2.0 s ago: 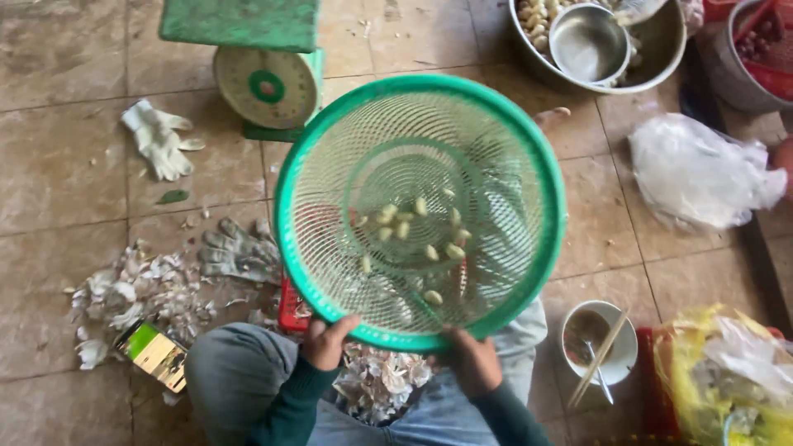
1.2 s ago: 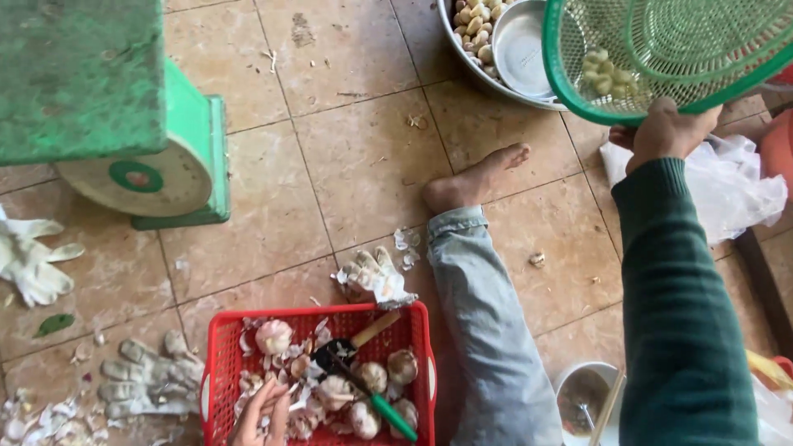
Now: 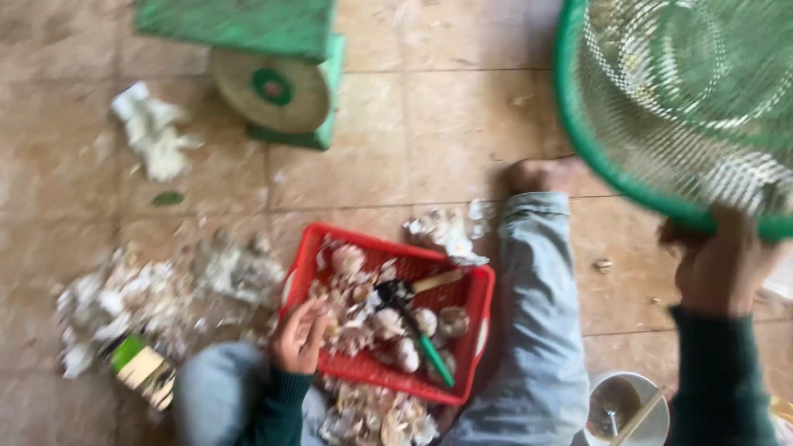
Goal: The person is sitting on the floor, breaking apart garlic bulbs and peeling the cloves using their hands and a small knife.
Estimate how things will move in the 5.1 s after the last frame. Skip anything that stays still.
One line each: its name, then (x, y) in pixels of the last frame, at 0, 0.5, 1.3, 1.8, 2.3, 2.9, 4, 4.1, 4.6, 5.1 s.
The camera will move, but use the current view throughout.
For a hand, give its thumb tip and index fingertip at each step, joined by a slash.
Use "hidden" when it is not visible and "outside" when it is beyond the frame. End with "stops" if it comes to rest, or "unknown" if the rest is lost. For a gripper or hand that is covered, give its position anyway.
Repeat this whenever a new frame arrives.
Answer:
green plastic colander: (694, 93) (213, 215) (169, 226) stops
small green-handled knife: (421, 338) (434, 344) (458, 354) (452, 442) outside outside outside outside outside outside
garlic clove: hidden hidden hidden (326, 406) outside outside outside outside outside outside
left hand: (323, 322)/(316, 301) (234, 347)/(234, 348) (339, 328)/(346, 315) (337, 364)/(339, 349) outside/(349, 443) outside outside outside outside outside
right hand: (715, 209)/(712, 220) (335, 350)/(343, 318) (438, 374)/(452, 334) outside/(433, 437) outside outside outside outside outside outside

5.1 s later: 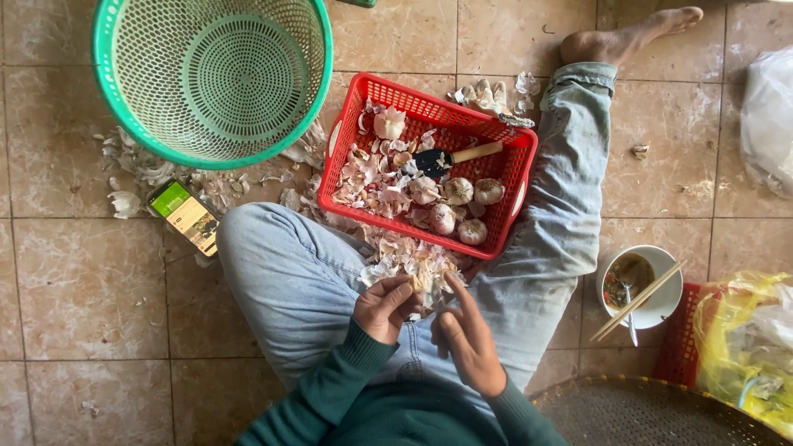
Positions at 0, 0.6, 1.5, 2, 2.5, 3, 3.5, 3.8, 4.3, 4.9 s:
small green-handled knife: (454, 325) (434, 315) (430, 312) (454, 332) (447, 326) (451, 325) (455, 320) (465, 323) (469, 316) (439, 331)
garlic clove: (414, 285) (422, 286) (424, 288) (426, 289) (419, 285) (210, 99) stops
left hand: (406, 291)/(408, 278) (412, 297)/(412, 285) (417, 298)/(418, 292) (411, 295)/(416, 281) (402, 287)/(406, 277) (300, 190)/(306, 174) (362, 238)/(370, 226) (367, 195)/(370, 179) (390, 200)/(392, 198) (404, 280)/(406, 264)
right hand: (444, 316)/(446, 274) (423, 321)/(425, 274) (425, 312)/(419, 281) (442, 314)/(446, 269) (434, 309)/(437, 272) (443, 306)/(447, 267) (447, 305)/(451, 264) (460, 301)/(466, 264) (466, 297)/(469, 264) (432, 317)/(426, 269)

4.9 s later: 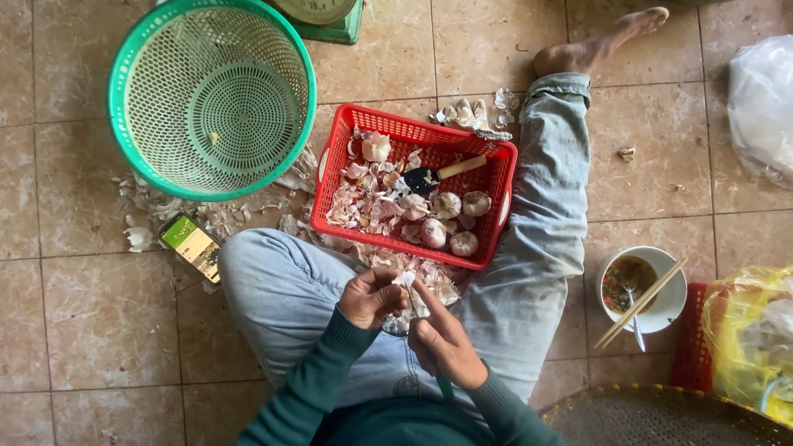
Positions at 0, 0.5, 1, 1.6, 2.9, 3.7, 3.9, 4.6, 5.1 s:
small green-handled knife: (429, 337) (409, 336) (408, 335) (406, 341) (426, 348) (408, 337) (413, 338) (442, 349) (415, 343)
garlic clove: (404, 281) (397, 297) (398, 299) (396, 305) (400, 301) (399, 312) (399, 312) (382, 292) (395, 302)
left hand: (395, 291)/(397, 276) (391, 305)/(393, 293) (388, 307)/(390, 297) (387, 315)/(390, 302) (391, 318)/(383, 307) (400, 327)/(389, 324) (400, 328)/(388, 325) (382, 303)/(376, 288) (395, 316)/(383, 307)
right hand: (420, 324)/(414, 278) (404, 341)/(398, 295) (405, 341)/(396, 299) (405, 353)/(397, 304) (418, 339)/(415, 293) (407, 343)/(399, 302) (410, 336)/(400, 303) (435, 321)/(434, 283) (410, 336)/(403, 295)

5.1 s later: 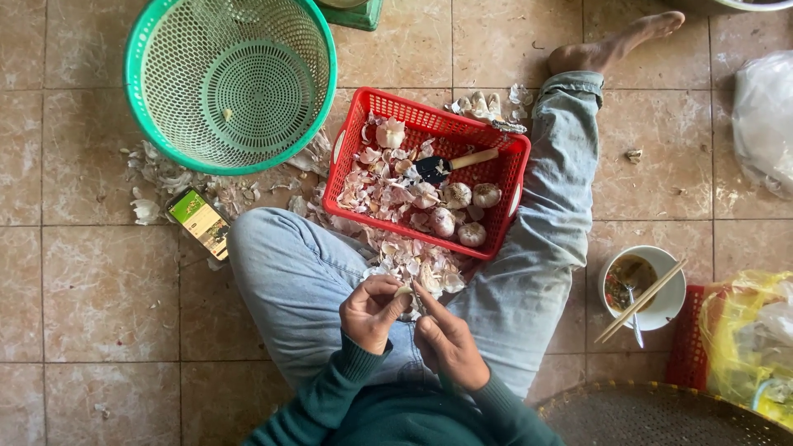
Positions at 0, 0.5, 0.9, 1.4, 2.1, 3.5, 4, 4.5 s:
small green-handled knife: (428, 328) (436, 332) (450, 337) (442, 323) (422, 313) (451, 297) (453, 300) (422, 288)
garlic clove: (404, 291) (405, 284) (399, 281) (401, 294) (406, 304) (210, 68) stops
garlic bulb: (425, 195) (425, 195) (425, 195) (425, 195) (425, 195) (423, 196) (393, 201) (392, 269)
left hand: (408, 302)/(396, 293) (397, 292)/(401, 278) (392, 283)/(399, 272) (395, 295)/(398, 281) (400, 301)/(403, 294) (415, 211)/(423, 198) (403, 219)/(398, 196) (389, 273)/(401, 256)
right hand: (422, 321)/(416, 282) (431, 313)/(425, 279) (443, 314)/(440, 277) (430, 317)/(432, 273) (421, 325)/(412, 280) (445, 293)/(453, 259) (450, 295)/(449, 267) (420, 298)/(417, 259)

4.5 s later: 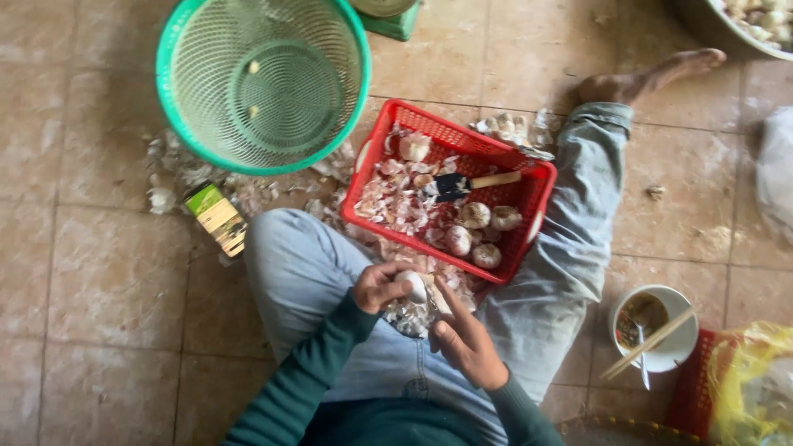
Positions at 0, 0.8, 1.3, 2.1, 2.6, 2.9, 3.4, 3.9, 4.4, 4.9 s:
small green-handled knife: (440, 310) (439, 340) (437, 326) (425, 285) (517, 290) (447, 320) (453, 346) (450, 346) (446, 338) (434, 317)
garlic bulb: (410, 286) (410, 294) (409, 289) (413, 275) (390, 280) (382, 286) (386, 290) (392, 287) (397, 294) (397, 297)
left hand: (406, 288)/(419, 271) (414, 289)/(420, 281) (405, 278)/(410, 272) (402, 262)/(415, 261) (390, 265)/(401, 260) (386, 278)/(393, 261) (382, 287)/(395, 265) (387, 290)/(399, 263) (387, 303)/(400, 267) (392, 315)/(400, 277)
right hand: (437, 321)/(437, 278) (437, 305)/(426, 301) (426, 314)/(421, 279) (423, 291)/(430, 260) (516, 247)/(501, 236) (439, 327)/(442, 292) (442, 323)/(443, 285) (440, 326)/(439, 288) (434, 330)/(435, 287) (409, 318)/(416, 297)

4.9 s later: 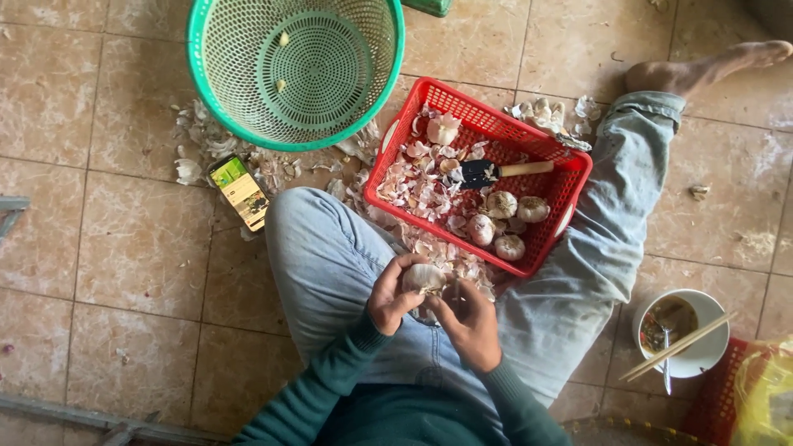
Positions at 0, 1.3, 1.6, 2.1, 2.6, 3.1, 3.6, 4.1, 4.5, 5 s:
small green-handled knife: (458, 304) (451, 306) (454, 305) (463, 315) (467, 316) (471, 317) (479, 317) (476, 324) (480, 293) (486, 315)
garlic bulb: (423, 281) (429, 300) (430, 296) (427, 288) (428, 287) (425, 284) (422, 290) (423, 292) (434, 258) (419, 243)
left hand: (416, 298)/(426, 261) (433, 296)/(434, 285) (427, 290)/(431, 278) (412, 263)/(427, 264) (413, 263)/(428, 261) (407, 259)/(425, 260) (447, 306)/(432, 281) (441, 292)/(434, 281) (448, 246)/(441, 243) (445, 246)/(428, 228)
right hand: (433, 303)/(441, 282) (442, 307)/(435, 301) (445, 304)/(437, 292) (456, 310)/(448, 291) (453, 303)/(449, 292) (441, 313)/(451, 290) (466, 300)/(464, 288) (465, 303)/(460, 287) (470, 271)/(470, 255) (470, 295)/(470, 275)

